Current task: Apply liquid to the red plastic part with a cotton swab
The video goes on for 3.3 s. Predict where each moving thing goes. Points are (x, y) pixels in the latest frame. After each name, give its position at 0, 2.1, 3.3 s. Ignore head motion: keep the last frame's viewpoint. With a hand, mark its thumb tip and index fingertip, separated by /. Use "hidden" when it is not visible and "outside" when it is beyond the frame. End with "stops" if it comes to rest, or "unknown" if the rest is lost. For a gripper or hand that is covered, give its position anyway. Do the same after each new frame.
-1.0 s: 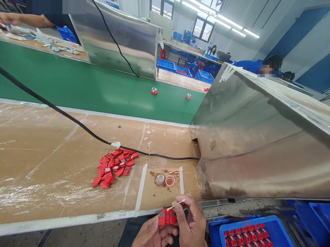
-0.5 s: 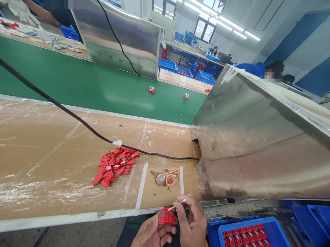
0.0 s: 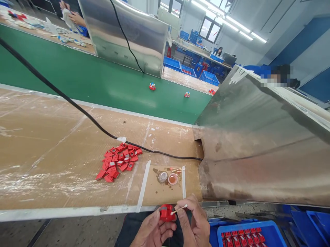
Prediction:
cotton swab: (179, 209) (166, 227) (168, 232)
left hand: (160, 212)/(170, 211) (153, 221)/(165, 206) (154, 220)/(164, 207)
right hand: (182, 209)/(176, 209) (173, 236)/(167, 241) (172, 235)/(166, 239)

